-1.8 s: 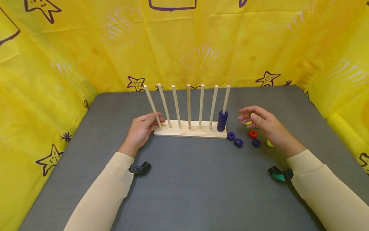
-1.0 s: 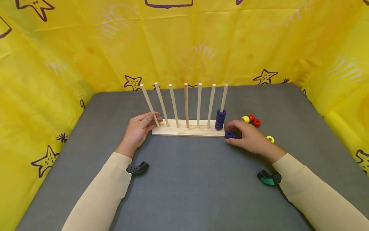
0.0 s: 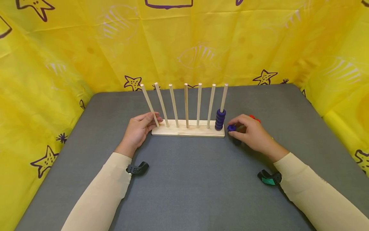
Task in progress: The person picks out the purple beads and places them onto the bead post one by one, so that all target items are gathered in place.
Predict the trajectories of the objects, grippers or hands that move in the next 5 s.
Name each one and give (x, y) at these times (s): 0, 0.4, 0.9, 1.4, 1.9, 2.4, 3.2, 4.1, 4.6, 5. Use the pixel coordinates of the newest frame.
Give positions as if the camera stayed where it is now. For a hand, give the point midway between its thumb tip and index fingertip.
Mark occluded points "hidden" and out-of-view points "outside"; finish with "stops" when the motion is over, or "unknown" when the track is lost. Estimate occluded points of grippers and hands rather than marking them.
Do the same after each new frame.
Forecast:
purple bead: (231, 128) (236, 120) (236, 101) (233, 87) (230, 83) (226, 84) (222, 107) stops
right hand: (228, 130) (231, 121) (232, 103) (229, 88) (226, 84) (222, 85) (236, 73) (263, 90) (263, 110) (257, 124)

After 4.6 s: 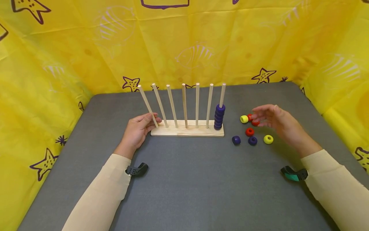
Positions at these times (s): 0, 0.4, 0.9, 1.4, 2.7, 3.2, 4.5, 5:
purple bead: (253, 141) (253, 141) (252, 139) (255, 137) (253, 110) (244, 93) (224, 83) (221, 102)
right hand: (261, 109) (256, 123) (250, 137) (250, 139) (250, 110) (240, 94) (219, 83) (221, 81)

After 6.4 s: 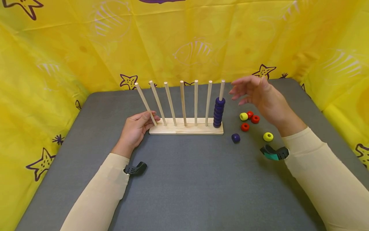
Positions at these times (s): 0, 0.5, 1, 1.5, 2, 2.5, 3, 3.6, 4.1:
purple bead: (236, 138) (236, 138) (236, 138) (236, 138) (237, 136) (236, 129) (238, 121) (244, 99) (233, 79)
right hand: (244, 81) (242, 97) (237, 112) (230, 130) (230, 137) (230, 131) (233, 123) (239, 100) (228, 81)

